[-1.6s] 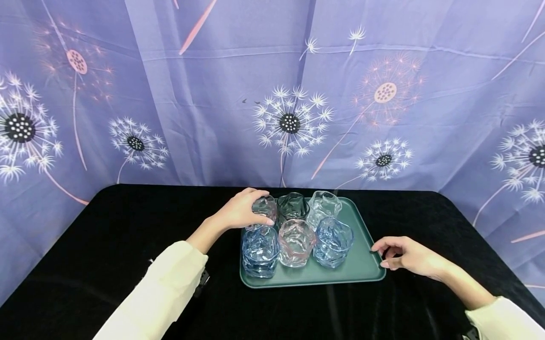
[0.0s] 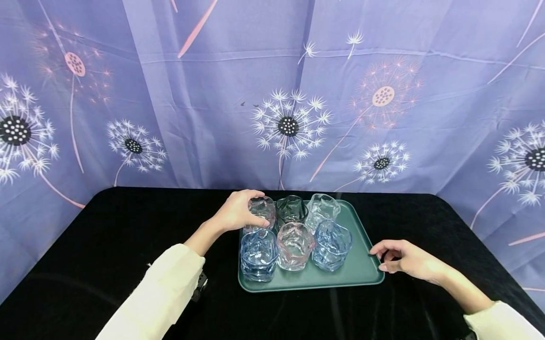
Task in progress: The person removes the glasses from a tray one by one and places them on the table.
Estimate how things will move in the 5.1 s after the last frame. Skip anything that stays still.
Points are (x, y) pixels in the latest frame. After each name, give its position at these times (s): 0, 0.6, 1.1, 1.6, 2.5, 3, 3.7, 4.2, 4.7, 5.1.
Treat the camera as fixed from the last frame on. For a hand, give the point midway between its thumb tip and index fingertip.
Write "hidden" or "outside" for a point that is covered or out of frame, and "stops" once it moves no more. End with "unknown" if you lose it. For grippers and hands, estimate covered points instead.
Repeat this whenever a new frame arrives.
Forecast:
pink faceted glass: (260, 214) (250, 207) (232, 204) (207, 202) (181, 200) stops
left hand: (270, 208) (258, 200) (240, 195) (213, 191) (186, 189) (185, 191) (185, 194) (181, 199) (182, 203) (191, 207)

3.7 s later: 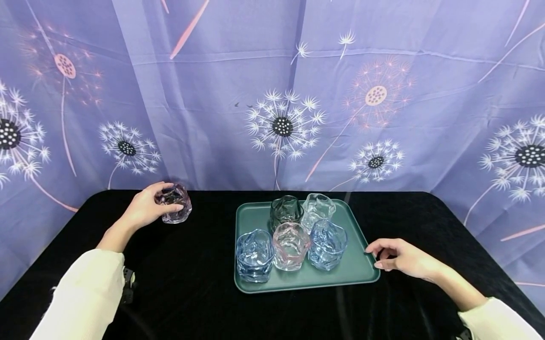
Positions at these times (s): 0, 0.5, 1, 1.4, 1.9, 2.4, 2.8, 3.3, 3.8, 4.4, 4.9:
left hand: (180, 195) (176, 201) (177, 204) (185, 209) (204, 219) (236, 238) (255, 250) (265, 249) stops

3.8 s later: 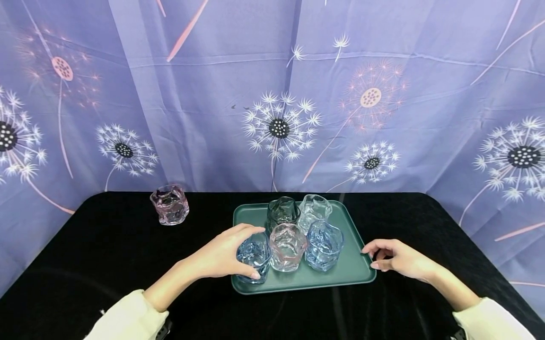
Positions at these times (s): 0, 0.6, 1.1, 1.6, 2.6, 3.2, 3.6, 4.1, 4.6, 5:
blue faceted glass: (252, 258) (252, 258) (253, 257) (252, 254) (227, 225) (212, 212) (208, 207) (204, 202) stops
left hand: (265, 252) (263, 251) (263, 251) (261, 248) (237, 217) (220, 202) (215, 196) (208, 191) stops

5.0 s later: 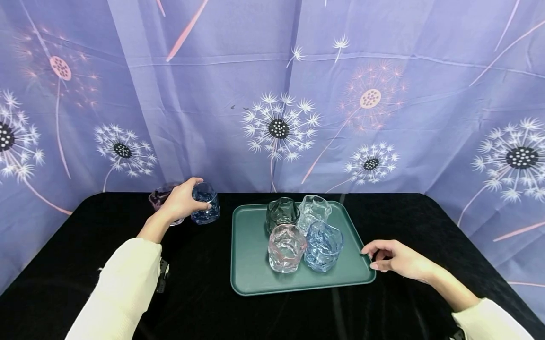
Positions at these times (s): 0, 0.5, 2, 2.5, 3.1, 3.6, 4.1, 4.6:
left hand: (209, 191) (208, 192) (230, 196) (257, 203) (286, 206) (293, 206) stops

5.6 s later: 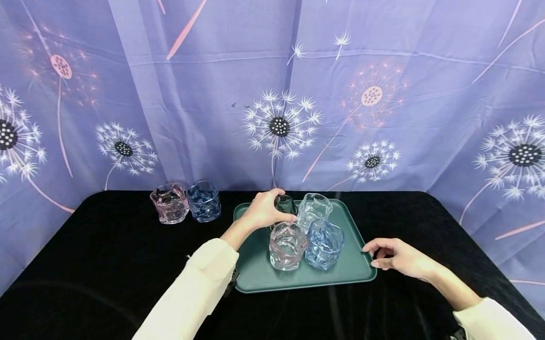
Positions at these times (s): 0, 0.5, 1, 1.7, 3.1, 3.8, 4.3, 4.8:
dark green faceted glass: (282, 212) (276, 213) (264, 213) (237, 216) (173, 231) (158, 232) stops
left hand: (293, 205) (288, 202) (276, 203) (249, 205) (183, 219) (170, 220) (168, 218) (165, 217)

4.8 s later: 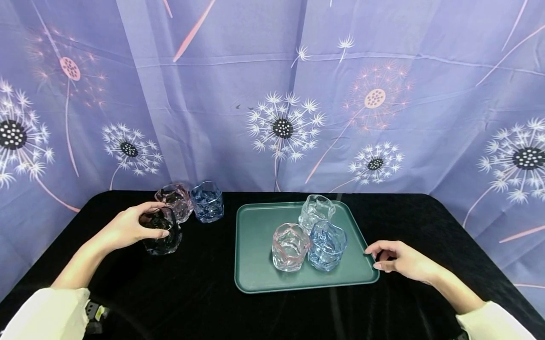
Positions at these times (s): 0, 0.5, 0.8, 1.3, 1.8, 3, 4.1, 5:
left hand: (170, 217) (165, 216) (160, 210) (168, 209) (189, 212) (271, 230) (303, 243) (302, 242)

